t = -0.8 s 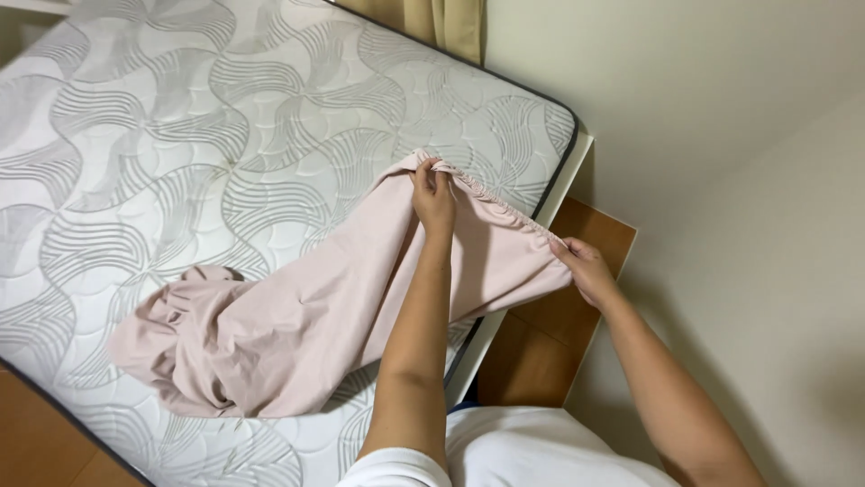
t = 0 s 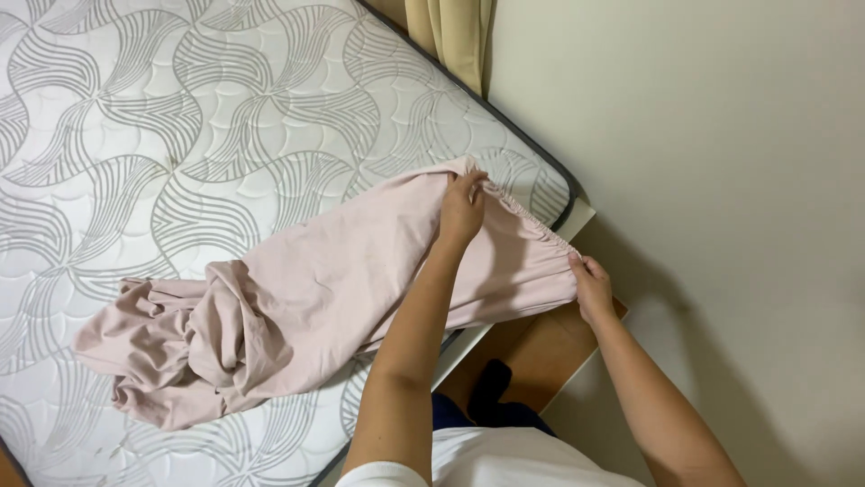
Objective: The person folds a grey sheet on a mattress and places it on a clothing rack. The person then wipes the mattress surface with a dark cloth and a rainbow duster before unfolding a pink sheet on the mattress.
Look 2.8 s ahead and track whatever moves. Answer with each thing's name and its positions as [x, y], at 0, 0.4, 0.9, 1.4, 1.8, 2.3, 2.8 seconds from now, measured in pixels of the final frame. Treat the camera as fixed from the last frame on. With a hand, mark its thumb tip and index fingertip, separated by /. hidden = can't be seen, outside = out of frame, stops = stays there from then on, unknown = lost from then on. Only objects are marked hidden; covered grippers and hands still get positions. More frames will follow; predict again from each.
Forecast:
pink fitted sheet: [324, 291] [335, 250] [373, 214] [364, 223] [394, 208] [381, 220] [354, 208]
left hand: [479, 186]/[480, 171] [460, 147]/[463, 136] [507, 86]/[510, 76] [462, 230]/[449, 205] [400, 287]/[369, 257] [340, 288]/[338, 280] [315, 219]/[322, 220]
right hand: [572, 252]/[567, 261] [546, 200]/[542, 209] [581, 170]/[578, 179] [551, 208]/[536, 215] [474, 239]/[473, 242] [430, 259]/[433, 260] [416, 253]/[415, 251]

